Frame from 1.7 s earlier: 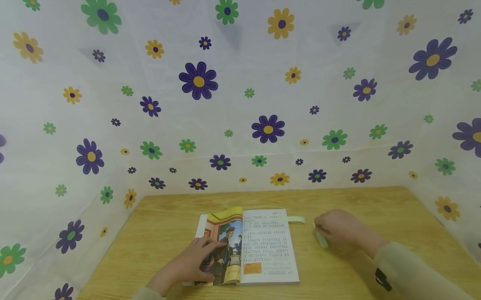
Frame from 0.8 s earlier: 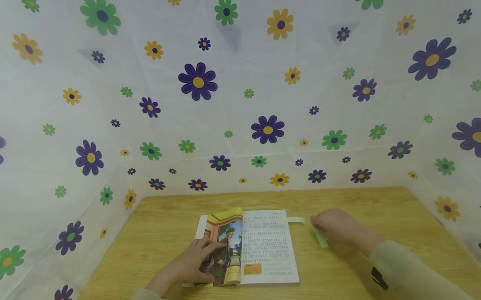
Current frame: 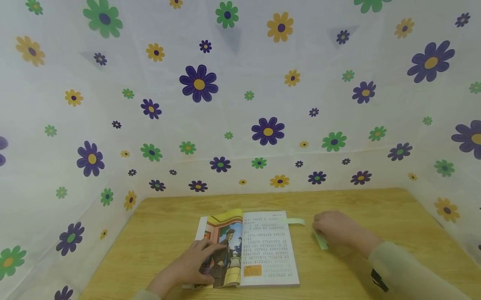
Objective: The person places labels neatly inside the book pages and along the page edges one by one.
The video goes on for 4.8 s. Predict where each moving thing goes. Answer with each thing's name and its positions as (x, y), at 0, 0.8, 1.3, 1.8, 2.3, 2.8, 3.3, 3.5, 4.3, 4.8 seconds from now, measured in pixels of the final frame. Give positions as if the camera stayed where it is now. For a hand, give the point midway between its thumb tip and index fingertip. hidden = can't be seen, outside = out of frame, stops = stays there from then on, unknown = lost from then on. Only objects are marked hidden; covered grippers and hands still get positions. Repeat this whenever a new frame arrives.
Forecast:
right hand: (308, 228) (308, 229) (307, 228) (306, 226) (305, 223) (306, 225) (305, 222) (306, 221) (303, 219) (300, 221)

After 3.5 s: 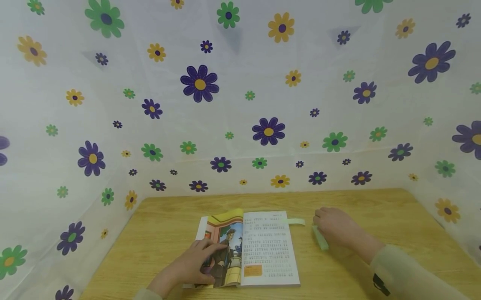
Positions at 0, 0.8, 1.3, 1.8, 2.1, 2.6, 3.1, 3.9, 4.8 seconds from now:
pale green sticky label: (319, 238) (320, 237) (319, 237) (314, 234) hidden hidden hidden (294, 228) (288, 230)
right hand: (306, 221) (303, 219) (301, 222) (297, 223) (294, 222) (290, 221) (287, 221) (284, 224) (278, 225)

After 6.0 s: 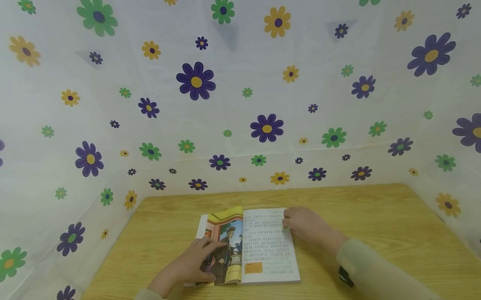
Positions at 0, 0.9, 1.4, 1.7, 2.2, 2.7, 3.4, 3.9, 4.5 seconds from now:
right hand: (276, 221) (277, 223) (277, 224) (275, 224) (274, 224) (273, 225) (274, 230) (275, 230) (277, 234)

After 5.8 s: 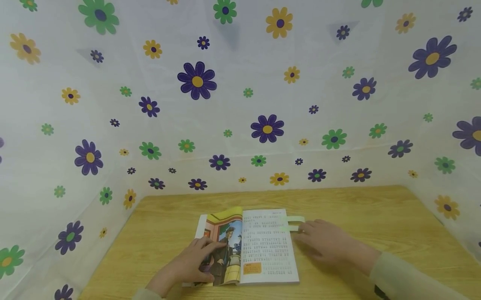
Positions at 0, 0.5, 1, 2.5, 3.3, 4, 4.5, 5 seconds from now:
right hand: (286, 237) (295, 236) (302, 234) (307, 227) (307, 230) stops

